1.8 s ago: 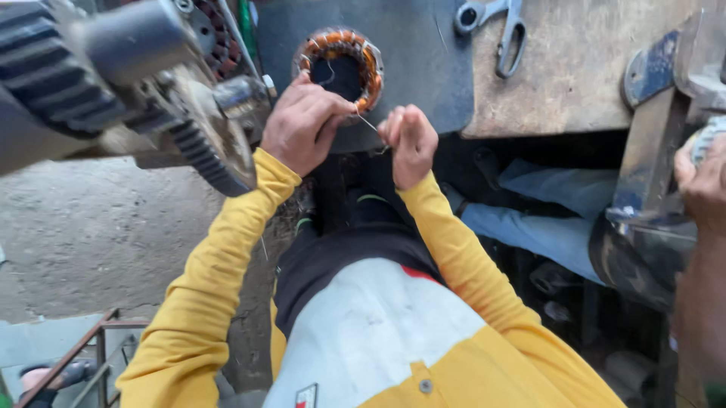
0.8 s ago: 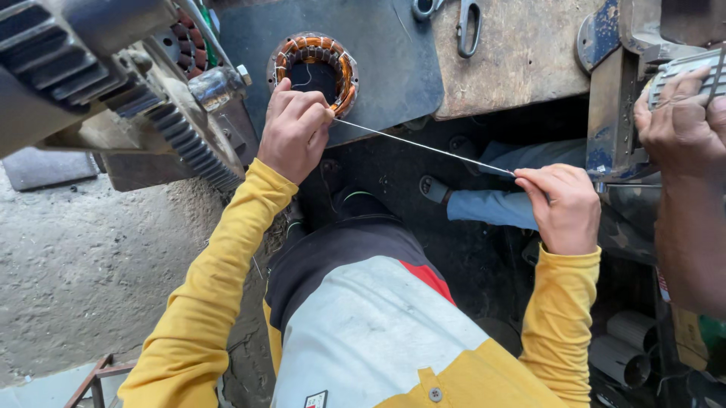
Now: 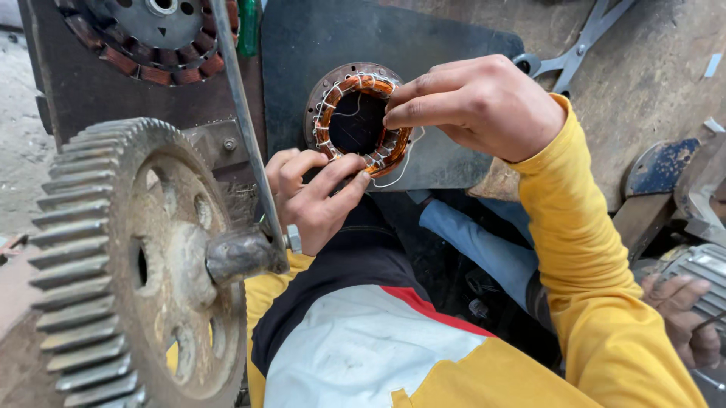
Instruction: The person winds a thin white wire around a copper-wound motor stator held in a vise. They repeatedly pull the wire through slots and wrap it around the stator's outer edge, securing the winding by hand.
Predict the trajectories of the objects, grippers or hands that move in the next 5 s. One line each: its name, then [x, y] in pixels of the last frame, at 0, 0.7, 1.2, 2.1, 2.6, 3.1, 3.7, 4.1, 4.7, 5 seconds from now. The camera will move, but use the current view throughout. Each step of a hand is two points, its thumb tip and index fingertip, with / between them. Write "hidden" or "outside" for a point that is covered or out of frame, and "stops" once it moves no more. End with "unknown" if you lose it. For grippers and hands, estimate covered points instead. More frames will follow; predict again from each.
copper-wound motor stator: [358, 120] [356, 120] [360, 119] [372, 130] [371, 138] [370, 133] [366, 128] [370, 147] [366, 141] [369, 146]
thin white binding thread: [404, 168] [398, 160] [402, 174] [406, 180] [397, 176] [389, 178] [389, 190] [372, 220] [368, 200] [374, 212]
thin red wire needle: [382, 134] [367, 141] [376, 163] [393, 201] [380, 206] [373, 209] [364, 213] [358, 215] [381, 263] [389, 280]
left hand: [358, 185]/[367, 176] [356, 182]/[361, 175] [358, 183]/[365, 174] [365, 185]/[365, 184] [364, 187]/[362, 184] [363, 183]/[363, 181] [361, 179]/[362, 178] [347, 192]/[347, 192] [346, 186]/[348, 185] [342, 192]/[348, 193]
right hand: [430, 125]/[394, 116] [391, 133]/[363, 129] [368, 141]/[360, 132] [412, 195]/[433, 180] [410, 192]/[414, 187] [377, 199]/[399, 193] [392, 216]/[403, 219] [401, 275]/[402, 271] [357, 221]/[364, 223] [391, 269]/[394, 267]

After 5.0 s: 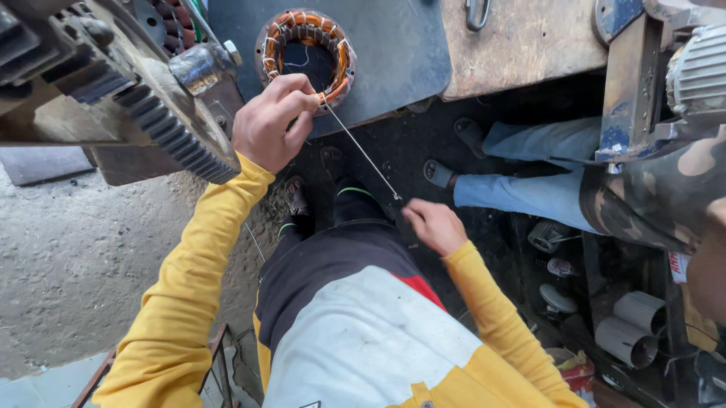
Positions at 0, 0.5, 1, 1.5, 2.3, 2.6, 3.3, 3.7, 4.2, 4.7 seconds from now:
thin white binding thread: [361, 151] [331, 115] [329, 108] [365, 122] [342, 105] [346, 98] [353, 73] [357, 56] [386, 119] [391, 128]
thin red wire needle: [403, 207] hidden hidden hidden [331, 94] [345, 87] [344, 67] [334, 57] [399, 102] [472, 152]
left hand: [308, 109]/[309, 102] [308, 108]/[312, 95] [305, 101]/[310, 90] [305, 103]/[306, 88] [315, 97]/[312, 82] [318, 99]/[315, 86] [322, 104]/[321, 92] [327, 97]/[318, 83] [321, 100]/[313, 86] [318, 102]/[314, 90]
right hand: [399, 196]/[402, 195] [324, 98]/[322, 86] [329, 110]/[349, 89] [379, 77]/[354, 101] [378, 77]/[361, 99] [393, 70]/[380, 98] [412, 31]/[389, 57] [416, 37]/[392, 57] [469, 143]/[452, 153] [494, 156]/[497, 146]

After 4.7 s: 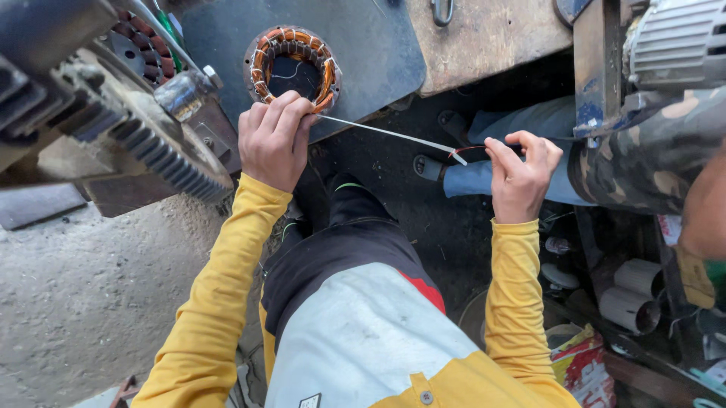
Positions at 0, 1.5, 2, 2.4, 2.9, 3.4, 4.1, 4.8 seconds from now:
copper-wound motor stator: [292, 71] [313, 91] [327, 81] [328, 86] [329, 76] [321, 77] [312, 82] [314, 79]
thin white binding thread: [386, 133] [334, 122] [342, 110] [354, 117] [361, 122] [362, 121] [349, 121] [341, 84]
thin red wire needle: [465, 150] hidden hidden hidden [386, 157] hidden hidden hidden
left hand: [314, 115]/[310, 104] [336, 139]/[331, 118] [348, 130]/[340, 119] [345, 133]/[336, 124] [346, 122]/[339, 113] [338, 122]/[339, 113] [331, 127]/[332, 116] [332, 120]/[334, 110]
right hand: [487, 152]/[488, 143] [370, 107]/[339, 82] [361, 149]/[365, 141] [367, 127]/[370, 132] [401, 178]/[408, 184] [346, 49]/[334, 25] [350, 129]/[361, 118] [351, 85]/[331, 74]

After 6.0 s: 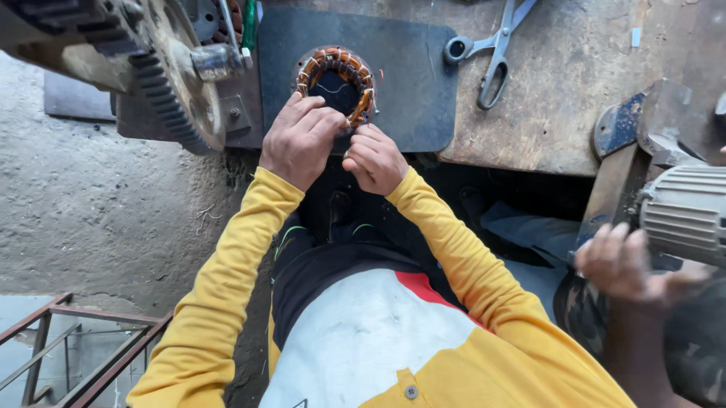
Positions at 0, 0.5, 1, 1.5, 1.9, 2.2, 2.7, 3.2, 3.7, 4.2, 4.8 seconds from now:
copper-wound motor stator: [334, 87] [325, 91] [332, 95] [322, 101] [343, 112] [338, 116] [341, 119] [342, 118] [343, 110] [354, 110] [359, 108]
thin white binding thread: [361, 119] [356, 126] [391, 168] [390, 158] [372, 143] [354, 127] [362, 130] [358, 131] [376, 136] [371, 155] [363, 168]
thin red wire needle: hidden hidden hidden [430, 127] hidden hidden hidden hidden hidden [396, 123] [397, 141]
left hand: [338, 133]/[343, 120] [347, 129]/[344, 119] [337, 138]/[338, 132] [333, 147]/[333, 140] [341, 157]/[347, 145] [340, 157]/[343, 145] [338, 161]/[342, 149] [337, 160]/[344, 147] [337, 158]/[344, 142] [349, 160]/[353, 146] [352, 156]/[355, 145]
right hand: [344, 164]/[355, 163] [406, 94]/[387, 119] [439, 203]/[447, 186] [439, 133]/[436, 119] [383, 132]/[360, 121] [355, 130]/[341, 124] [362, 131]/[344, 122] [355, 133]/[343, 125] [369, 132]/[357, 120] [373, 163]/[383, 147] [371, 172]/[376, 160]

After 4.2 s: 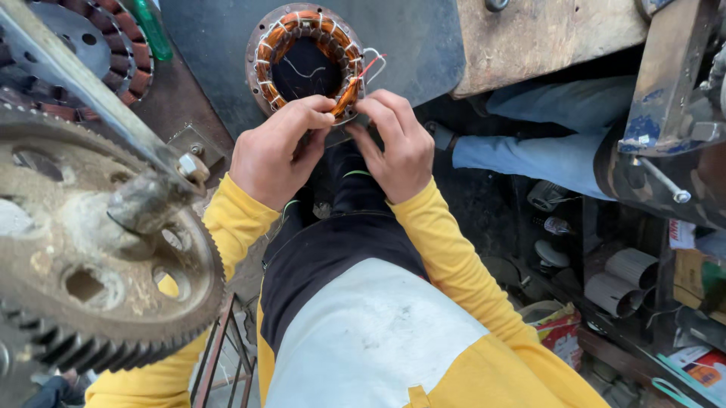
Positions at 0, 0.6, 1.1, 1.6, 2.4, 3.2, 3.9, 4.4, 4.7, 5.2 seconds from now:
copper-wound motor stator: [306, 63] [313, 63] [320, 68] [312, 58] [301, 53] [315, 48] [307, 42] [315, 46] [315, 44] [293, 43]
thin white binding thread: [349, 117] [344, 137] [356, 111] [359, 129] [347, 124] [339, 114] [341, 117] [345, 117] [346, 106] [361, 96]
thin red wire needle: [371, 65] [379, 92] [359, 133] hidden hidden hidden [376, 207] [371, 178] [389, 144] [410, 172]
left hand: [324, 134]/[324, 118] [327, 130]/[326, 117] [334, 127]/[330, 116] [331, 121]/[335, 114] [316, 122]/[326, 111] [315, 115]/[320, 105] [309, 114]/[315, 105] [318, 116]/[322, 106] [322, 117]/[325, 100] [324, 101]/[319, 88]
right hand: [355, 124]/[363, 105] [356, 139]/[358, 122] [372, 142]/[378, 139] [407, 121]/[400, 94] [348, 86]/[337, 76] [338, 131]/[356, 119] [359, 143]/[354, 148] [383, 111]/[375, 134] [360, 126]/[370, 129] [408, 104]/[394, 113]

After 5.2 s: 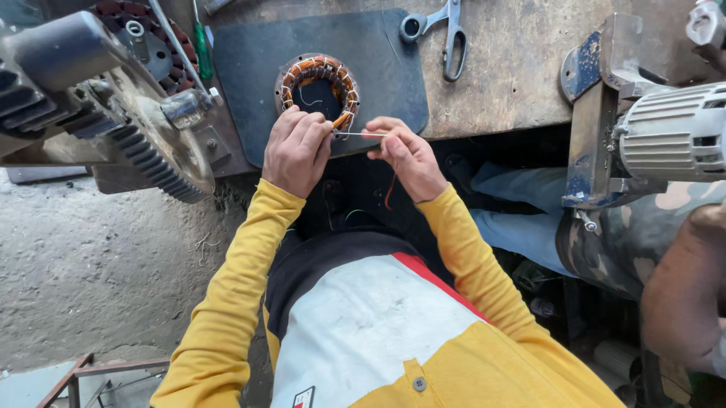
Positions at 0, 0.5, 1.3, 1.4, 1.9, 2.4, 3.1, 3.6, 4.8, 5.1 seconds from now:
copper-wound motor stator: [316, 94] [318, 95] [342, 124] [344, 127] [341, 133] [341, 129] [339, 123] [350, 122] [357, 114] [353, 109]
thin white binding thread: [357, 134] [367, 133] [375, 148] [374, 147] [366, 148] [375, 151] [373, 174] [371, 172] [376, 156] [366, 153]
thin red wire needle: [390, 190] [413, 132] [388, 133] [380, 134] [356, 144] hidden hidden hidden [393, 166] hidden
left hand: [332, 133]/[330, 122] [327, 132]/[327, 125] [345, 164]/[349, 147] [345, 166]/[350, 151] [346, 174]/[351, 161] [344, 171]/[349, 161] [347, 168]/[348, 156] [355, 164]/[355, 156] [356, 160]/[361, 152] [355, 157]/[358, 140]
right hand: [389, 140]/[380, 148] [430, 134]/[427, 124] [387, 126]/[368, 120] [387, 130]/[364, 123] [369, 139]/[352, 135] [366, 149]/[357, 143] [375, 159]/[366, 126] [383, 184]/[377, 171] [440, 143]/[426, 146] [380, 151]/[387, 149]

